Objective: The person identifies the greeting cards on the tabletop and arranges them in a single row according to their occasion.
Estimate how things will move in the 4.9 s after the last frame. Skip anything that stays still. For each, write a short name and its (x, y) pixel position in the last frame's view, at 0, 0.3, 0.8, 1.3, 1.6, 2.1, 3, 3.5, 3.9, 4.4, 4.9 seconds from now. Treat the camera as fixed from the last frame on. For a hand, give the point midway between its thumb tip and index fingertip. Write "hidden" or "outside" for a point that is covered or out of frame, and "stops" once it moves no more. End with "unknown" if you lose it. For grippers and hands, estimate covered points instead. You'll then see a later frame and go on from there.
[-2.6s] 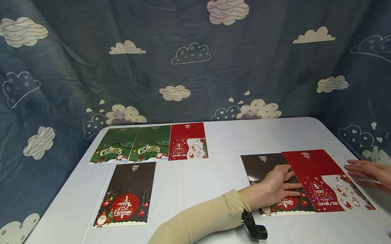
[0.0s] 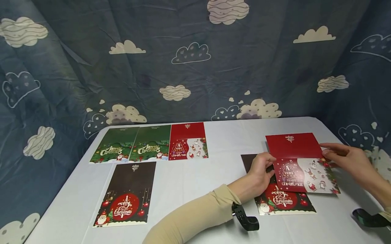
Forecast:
red Christmas card: (300, 161) (293, 156) (279, 150) (262, 139) (254, 135) (241, 134) (226, 137) (225, 137) stops
left hand: (280, 157) (273, 152) (260, 141) (246, 132) (238, 127) (225, 125) (211, 126) (207, 126) (205, 127) (206, 128) (202, 128)
right hand: (324, 147) (318, 145) (305, 140) (289, 131) (279, 129) (265, 127) (248, 127) (247, 129) (247, 129) (247, 130) (250, 128)

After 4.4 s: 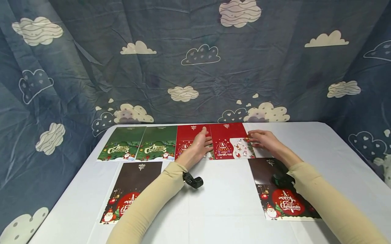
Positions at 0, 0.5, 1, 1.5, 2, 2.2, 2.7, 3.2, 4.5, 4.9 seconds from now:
left hand: (213, 129) (208, 129) (208, 136) (214, 151) (231, 168) (238, 170) (254, 172) (258, 173) (255, 181) (256, 170)
right hand: (254, 133) (258, 131) (260, 134) (272, 146) (291, 159) (298, 164) (309, 173) (307, 179) (312, 179) (314, 173)

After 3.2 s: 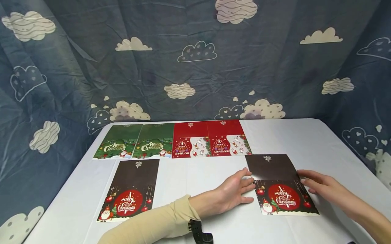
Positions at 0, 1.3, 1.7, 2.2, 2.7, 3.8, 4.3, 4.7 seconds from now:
dark brown Christmas card: (279, 182) (278, 187) (279, 179) (273, 160) (272, 142) (262, 130) (264, 130) (264, 133)
left hand: (255, 169) (252, 177) (252, 166) (249, 147) (248, 130) (240, 120) (243, 121) (243, 122)
right hand: (302, 174) (307, 174) (309, 169) (303, 152) (300, 133) (284, 117) (286, 119) (285, 123)

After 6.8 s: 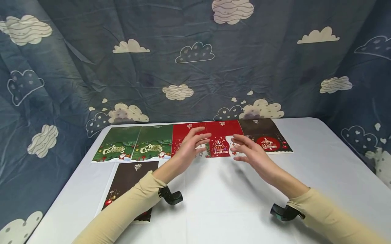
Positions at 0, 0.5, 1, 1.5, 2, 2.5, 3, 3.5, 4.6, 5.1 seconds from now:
dark brown Christmas card: (129, 190) (129, 190) (129, 190) (129, 190) (131, 189) (131, 189) (133, 191) (141, 189) (168, 180) (185, 173)
left hand: (210, 131) (183, 149) (149, 161) (119, 173) (113, 177) (110, 177) (109, 177) (111, 177) (142, 170) (161, 166)
right hand: (238, 140) (215, 153) (190, 163) (169, 183) (163, 187) (166, 184) (167, 181) (174, 180) (199, 169) (216, 163)

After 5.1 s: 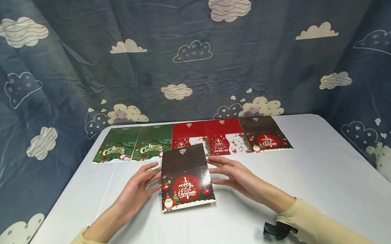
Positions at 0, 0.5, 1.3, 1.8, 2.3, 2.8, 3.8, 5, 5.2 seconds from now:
dark brown Christmas card: (186, 173) (203, 167) (231, 157) (253, 150) (267, 143) (281, 135) (291, 129) (300, 130) (301, 130)
left hand: (162, 165) (182, 159) (213, 148) (235, 142) (252, 138) (266, 126) (277, 118) (282, 116) (281, 117)
right hand: (217, 161) (234, 158) (260, 152) (283, 144) (299, 135) (310, 125) (321, 116) (326, 118) (330, 117)

